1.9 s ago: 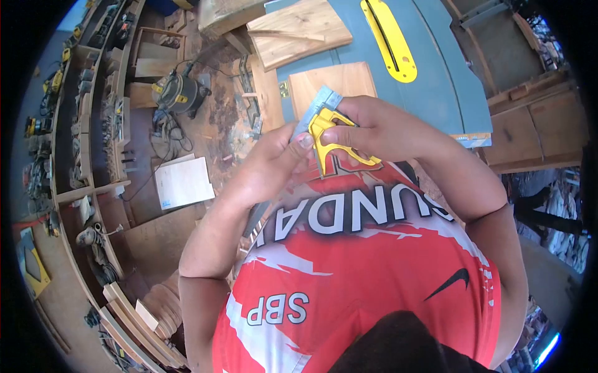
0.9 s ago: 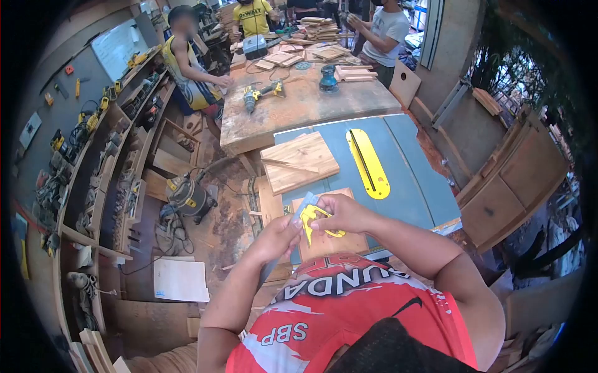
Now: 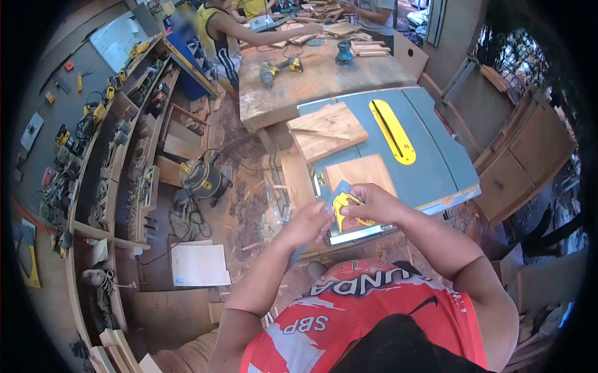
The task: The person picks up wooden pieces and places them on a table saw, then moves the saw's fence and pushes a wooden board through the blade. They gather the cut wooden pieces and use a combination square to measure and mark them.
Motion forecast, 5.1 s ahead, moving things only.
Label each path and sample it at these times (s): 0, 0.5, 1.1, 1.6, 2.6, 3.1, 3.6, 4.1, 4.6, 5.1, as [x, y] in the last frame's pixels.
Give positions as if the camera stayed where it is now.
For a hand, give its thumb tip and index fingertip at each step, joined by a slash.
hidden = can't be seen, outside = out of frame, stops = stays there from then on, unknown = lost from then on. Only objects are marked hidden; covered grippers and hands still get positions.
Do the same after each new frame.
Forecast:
yellow combination square: [342, 202] [408, 207] [404, 208] [347, 210] [419, 163] [409, 163] [389, 160] [384, 155] [383, 157] [426, 173]
light square wooden board: [363, 185] [363, 185] [363, 185] [363, 185] [368, 192] [362, 151] [367, 159] [362, 168] [359, 165] [363, 183]
left hand: [333, 204]/[333, 217] [404, 212]/[402, 226] [402, 216]/[401, 229] [340, 214]/[341, 225] [359, 167]/[349, 157] [360, 149]/[352, 140] [359, 169]/[366, 145] [356, 162]/[365, 138] [358, 164]/[360, 139] [342, 166]/[358, 161]
right hand: [344, 210]/[346, 207] [410, 214]/[408, 210] [407, 218]/[408, 211] [348, 217]/[350, 217] [421, 181]/[418, 183] [422, 168]/[417, 156] [417, 172]/[412, 152] [411, 168]/[406, 148] [410, 167]/[405, 148] [443, 169]/[439, 155]

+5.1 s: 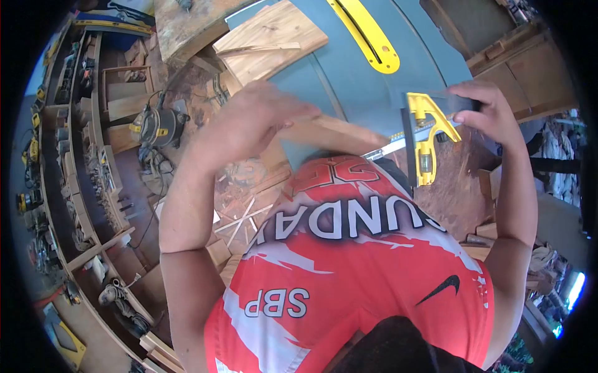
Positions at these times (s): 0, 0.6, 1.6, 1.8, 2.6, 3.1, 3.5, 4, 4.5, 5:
yellow combination square: [428, 114] [362, 132] [379, 133] [381, 132] [376, 133] [377, 131] [377, 132] [377, 127] [440, 135] [428, 138]
light square wooden board: [327, 133] [326, 159] [343, 160] [351, 159] [351, 155] [359, 154] [356, 158] [358, 161] [266, 123] [329, 131]
left hand: [285, 118]/[312, 106] [315, 142]/[314, 114] [332, 145]/[331, 113] [332, 145]/[330, 112] [331, 146]/[329, 111] [331, 146]/[329, 110] [331, 147]/[328, 109] [332, 144]/[329, 107] [211, 113]/[218, 115] [251, 95]/[246, 91]
right hand: [457, 115]/[452, 89] [397, 116]/[385, 94] [403, 125]/[392, 104] [402, 127]/[390, 104] [402, 124]/[390, 104] [401, 124]/[389, 105] [403, 124]/[391, 104] [404, 121]/[392, 100] [434, 130]/[427, 128] [426, 135]/[420, 138]

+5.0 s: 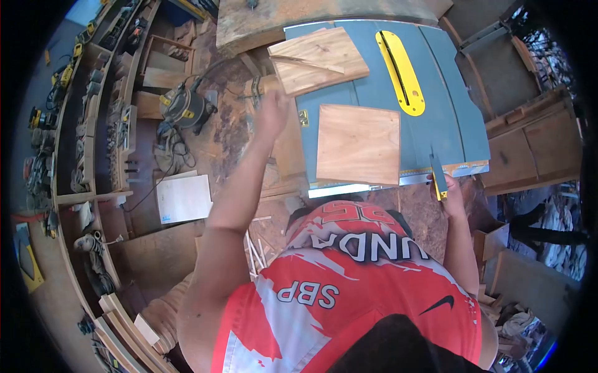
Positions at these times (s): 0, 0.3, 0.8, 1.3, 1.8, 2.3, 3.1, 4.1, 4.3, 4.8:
yellow combination square: [437, 177] [435, 188] [440, 193] [433, 192] [443, 176] [466, 146] [456, 147] [403, 146] [403, 144] [447, 139]
knotty darker wooden board: [320, 62] [320, 62] [320, 62] [314, 62] [293, 85] [373, 200] [389, 121] [366, 138] [365, 135] [353, 127]
thin wooden strips: [308, 64] [307, 67] [247, 121] [269, 122] stops
left hand: [291, 99]/[287, 94] [295, 61]/[294, 52] [251, 130]/[247, 134] [291, 68]/[284, 75] [289, 124]/[310, 132] [343, 171]/[343, 178] [345, 48]/[361, 58] [367, 76]/[370, 66] [365, 73]/[369, 64] [333, 67]/[330, 61]
right hand: [436, 174]/[430, 177] [431, 187]/[425, 187] [438, 194]/[433, 195] [432, 191]/[427, 188] [439, 156]/[433, 156] [457, 153]/[438, 149] [457, 135]/[438, 139] [422, 152]/[423, 135] [422, 151]/[422, 134] [461, 147]/[458, 135]

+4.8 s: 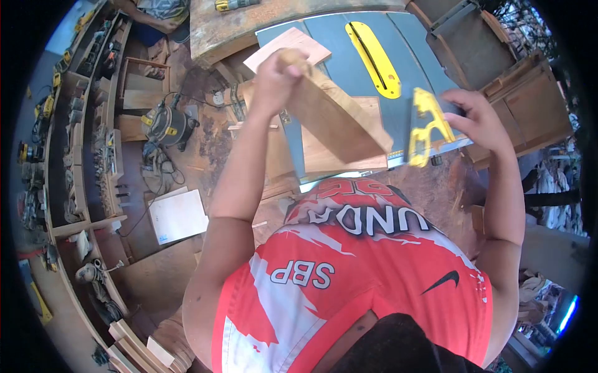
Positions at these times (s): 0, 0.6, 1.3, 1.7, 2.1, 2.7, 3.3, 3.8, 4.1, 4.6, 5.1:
yellow combination square: [428, 112] [398, 117] [414, 129] [416, 132] [416, 133] [417, 134] [416, 132] [416, 132] [416, 132] [416, 133] [421, 130]
knotty darker wooden board: [335, 112] [360, 119] [382, 130] [385, 131] [387, 131] [388, 132] [388, 130] [388, 130] [388, 130] [387, 131] [322, 114]
left hand: [307, 59]/[304, 55] [332, 136]/[323, 109] [384, 156]/[386, 103] [388, 160]/[390, 108] [391, 159]/[392, 112] [395, 160]/[394, 110] [391, 162]/[394, 108] [392, 167]/[393, 104] [394, 166]/[393, 105] [390, 163]/[391, 109] [292, 106]/[290, 81]
right hand: [443, 118]/[439, 107] [419, 132]/[421, 124] [430, 143]/[432, 136] [433, 147]/[436, 139] [435, 147]/[437, 139] [435, 149]/[437, 139] [435, 147]/[436, 138] stops

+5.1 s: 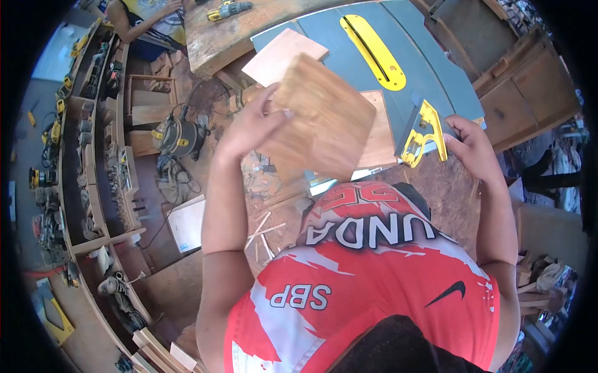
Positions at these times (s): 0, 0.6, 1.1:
yellow combination square: [426, 123] [446, 136] [433, 142]
knotty darker wooden board: [320, 118] [344, 126] [354, 126]
left hand: [290, 113]/[286, 87] [299, 117]/[292, 127] [264, 69]/[264, 76]
right hand: [440, 136]/[442, 131] [452, 140]/[450, 145] [443, 147]/[439, 147]

